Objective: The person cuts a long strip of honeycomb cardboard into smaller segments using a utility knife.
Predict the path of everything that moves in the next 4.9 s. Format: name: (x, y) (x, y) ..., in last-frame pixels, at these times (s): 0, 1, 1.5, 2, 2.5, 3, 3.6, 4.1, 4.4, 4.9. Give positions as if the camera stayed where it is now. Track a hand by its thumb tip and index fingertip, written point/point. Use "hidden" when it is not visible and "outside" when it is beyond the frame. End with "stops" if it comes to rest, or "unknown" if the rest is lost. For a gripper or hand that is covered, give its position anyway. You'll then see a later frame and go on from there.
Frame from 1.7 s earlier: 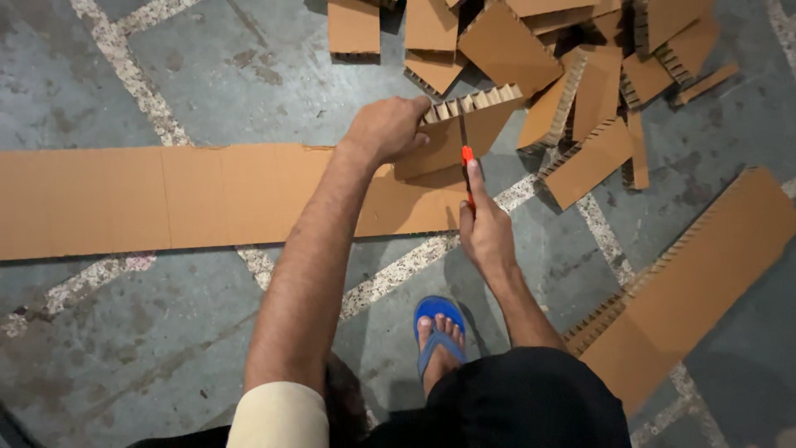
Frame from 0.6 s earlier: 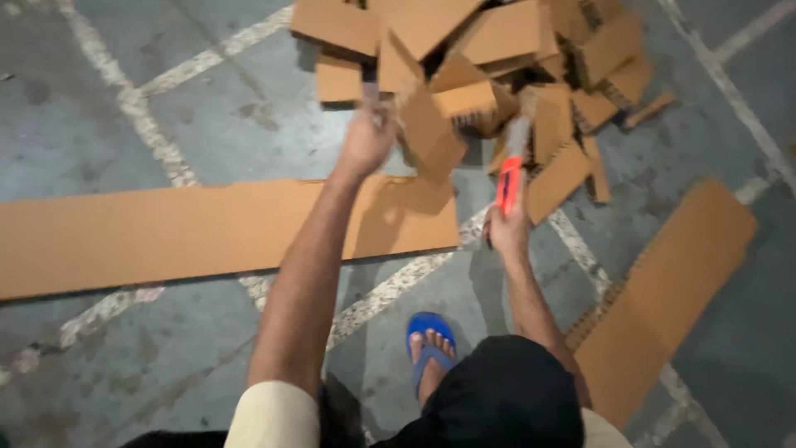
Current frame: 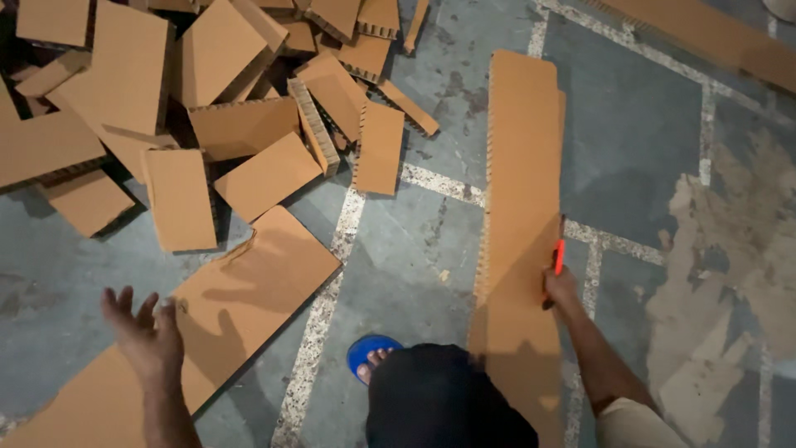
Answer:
orange utility knife: (558, 258) hidden hidden (319, 142) (382, 131) (287, 92) (334, 185) (279, 249) (273, 241) (287, 248)
long honeycomb cardboard strip: (522, 243) hidden hidden hidden outside outside outside outside outside outside
left hand: (166, 304)/(108, 293) (200, 264)/(162, 235) unknown

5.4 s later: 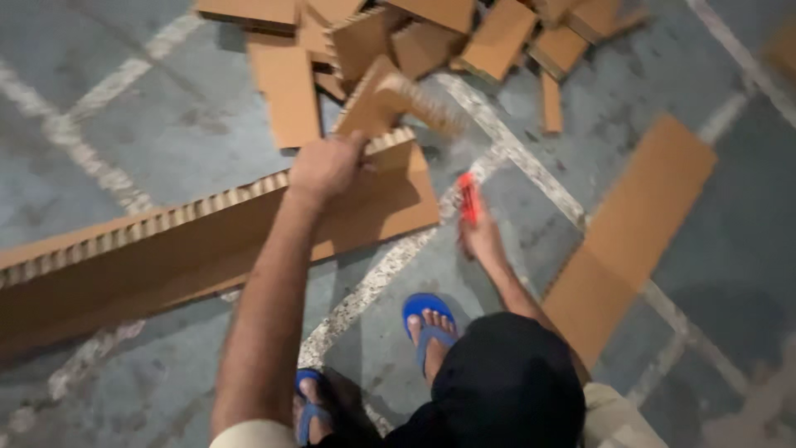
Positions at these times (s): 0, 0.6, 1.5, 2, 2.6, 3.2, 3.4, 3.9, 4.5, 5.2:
orange utility knife: (469, 199) (488, 244) (575, 202) (418, 163) (417, 154) (478, 170) (435, 179) (415, 160) (410, 201) (419, 161)
long honeycomb cardboard strip: (205, 249) (224, 222) (199, 232) (206, 225) (224, 223) (189, 232) (199, 231) (225, 221) (210, 228) (220, 228)
left hand: (371, 169)/(357, 145) (367, 162)/(354, 141) (327, 176)/(313, 154) (369, 158)/(353, 135) (368, 161)/(353, 137) (325, 161)/(314, 150) (350, 166)/(333, 150) (376, 154)/(358, 132) stops
right hand: (467, 226)/(476, 191) (500, 249)/(500, 241) (568, 215)/(573, 201) (424, 207)/(426, 167) (423, 204)/(425, 162) (469, 202)/(481, 162) (440, 210)/(445, 169) (423, 206)/(421, 164) (421, 239)/(417, 203) (430, 203)/(430, 162)

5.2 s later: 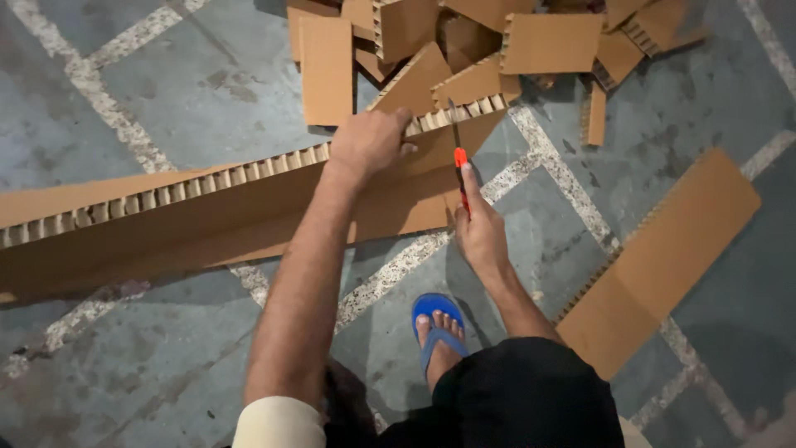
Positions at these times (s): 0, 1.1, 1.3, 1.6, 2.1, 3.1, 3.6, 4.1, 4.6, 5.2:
orange utility knife: (460, 162) (439, 192) (481, 184) (507, 171) (464, 156) (465, 148) (467, 197) (451, 163) (448, 153) (514, 166)
long honeycomb cardboard strip: (249, 205) (223, 206) (202, 224) (216, 211) (249, 209) (268, 197) (228, 217) (247, 210) (251, 207) (226, 210)
left hand: (414, 151)/(400, 123) (412, 141)/(398, 117) (386, 159)/(378, 136) (365, 165)/(354, 141) (410, 149)/(393, 126) (414, 144)/(399, 119) (398, 151)/(385, 126) (403, 153)/(388, 129) (405, 152)/(390, 127) (385, 154)/(374, 129)
right hand: (464, 206)/(473, 165) (448, 234)/(448, 195) (485, 209)/(496, 170) (496, 204)/(520, 163) (465, 199)/(473, 159) (466, 191)/(475, 148) (486, 212)/(497, 171) (453, 205)/(461, 163) (450, 199)/(456, 155) (505, 195)/(526, 156)

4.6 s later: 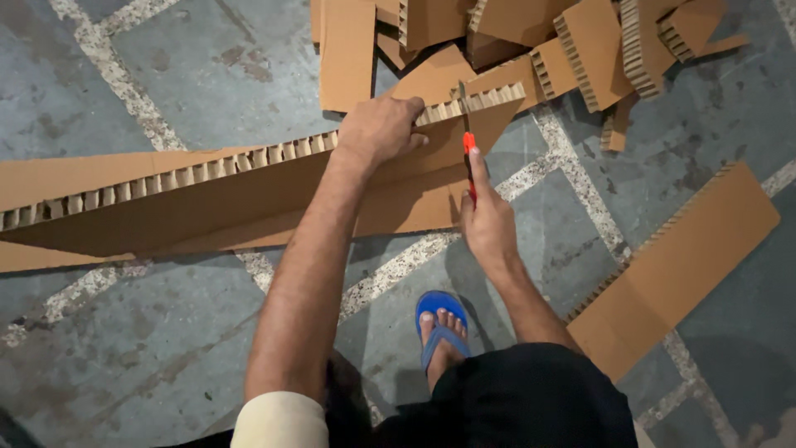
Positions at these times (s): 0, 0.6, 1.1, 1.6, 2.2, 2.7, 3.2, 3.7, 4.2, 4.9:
orange utility knife: (469, 147) (533, 165) (469, 157) (464, 154) (451, 185) (566, 154) (480, 175) (457, 177) (448, 154) (513, 159)
long honeycomb cardboard strip: (261, 189) (234, 190) (283, 193) (288, 186) (290, 190) (253, 198) (287, 183) (303, 178) (309, 178) (281, 187)
left hand: (424, 142)/(410, 115) (403, 143)/(393, 116) (424, 147)/(410, 121) (425, 142)/(410, 118) (425, 143)/(411, 117) (362, 165)/(357, 138) (381, 156)/(371, 132) (402, 149)/(387, 122) (406, 148)/(390, 122) (394, 149)/(383, 119)
right hand: (466, 195)/(478, 150) (521, 194)/(547, 156) (464, 201)/(478, 159) (461, 202)/(472, 156) (452, 223)/(456, 182) (544, 187)/(570, 149) (470, 195)/(495, 170) (460, 209)/(476, 171) (449, 201)/(455, 157) (489, 190)/(500, 155)

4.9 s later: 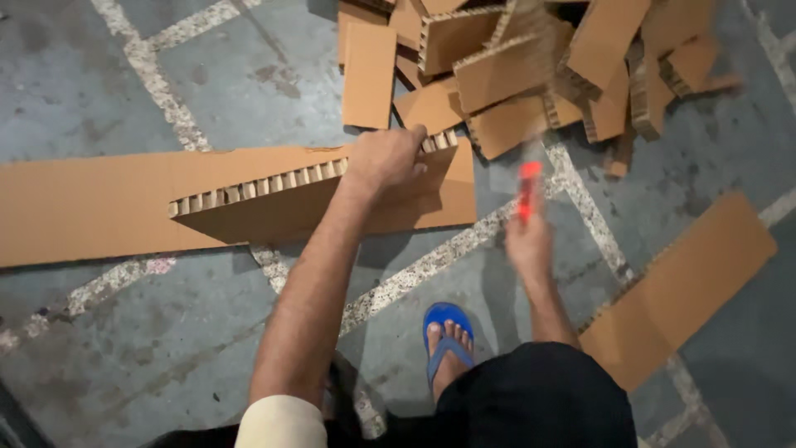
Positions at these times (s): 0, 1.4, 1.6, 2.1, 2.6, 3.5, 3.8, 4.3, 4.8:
orange utility knife: (529, 187) (462, 176) (450, 208) (514, 191) (475, 179) (455, 196) (466, 224) (503, 197) (466, 180)
long honeycomb cardboard strip: (311, 199) (363, 168) (361, 175) (340, 190) (415, 174) (417, 160) (396, 179) (439, 168) (441, 166)
left hand: (419, 170)/(410, 143) (437, 152)/(423, 128) (432, 156)/(419, 132) (355, 190)/(344, 165) (426, 167)/(414, 146) (429, 159)/(417, 135) (425, 163)/(419, 136) (424, 170)/(418, 149) (424, 167)/(415, 139)
right hand: (504, 214)/(516, 182) (460, 221)/(469, 180) (453, 252)/(455, 208) (505, 223)/(529, 181) (470, 222)/(483, 181) (458, 231)/(464, 190) (475, 235)/(476, 197) (492, 221)/(519, 183) (465, 224)/(475, 180)

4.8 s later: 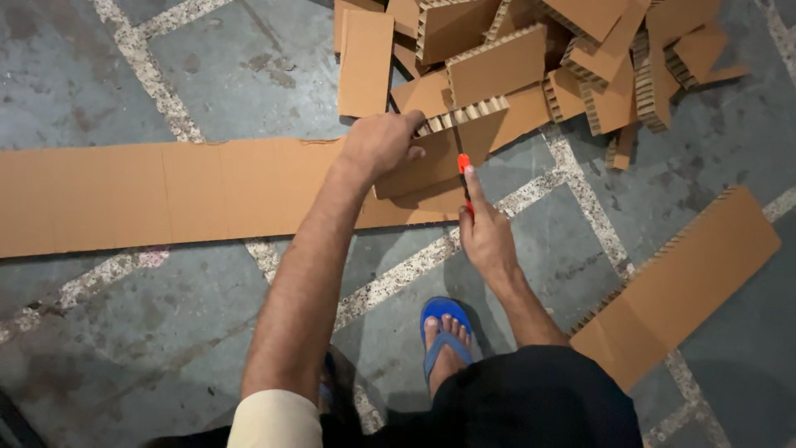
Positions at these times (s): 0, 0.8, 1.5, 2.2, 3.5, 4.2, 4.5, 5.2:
orange utility knife: (464, 165) (444, 199) (515, 173) (477, 183) (438, 193) (519, 236) (619, 314) (635, 345)
long honeycomb cardboard strip: (438, 152) (439, 153) (441, 148) (421, 211) (420, 167) (458, 190) (504, 97) (504, 97)
creased honeycomb cardboard strip: (677, 286) (677, 286) (677, 286) (677, 286) (677, 286) (677, 286) (677, 286) (643, 300)
left hand: (421, 153)/(412, 124) (424, 152)/(415, 127) (395, 164)/(389, 144) (434, 206)/(424, 178) (429, 152)/(414, 130) (429, 134)/(417, 131) (380, 75)/(356, 46) (373, 127)/(362, 101)
right hand: (463, 210)/(472, 166) (451, 231)/(456, 193) (483, 182)/(494, 174) (456, 211)/(457, 193) (443, 229)/(445, 190) (509, 250)/(517, 242) (609, 325)/(621, 317) (624, 339)/(618, 338)

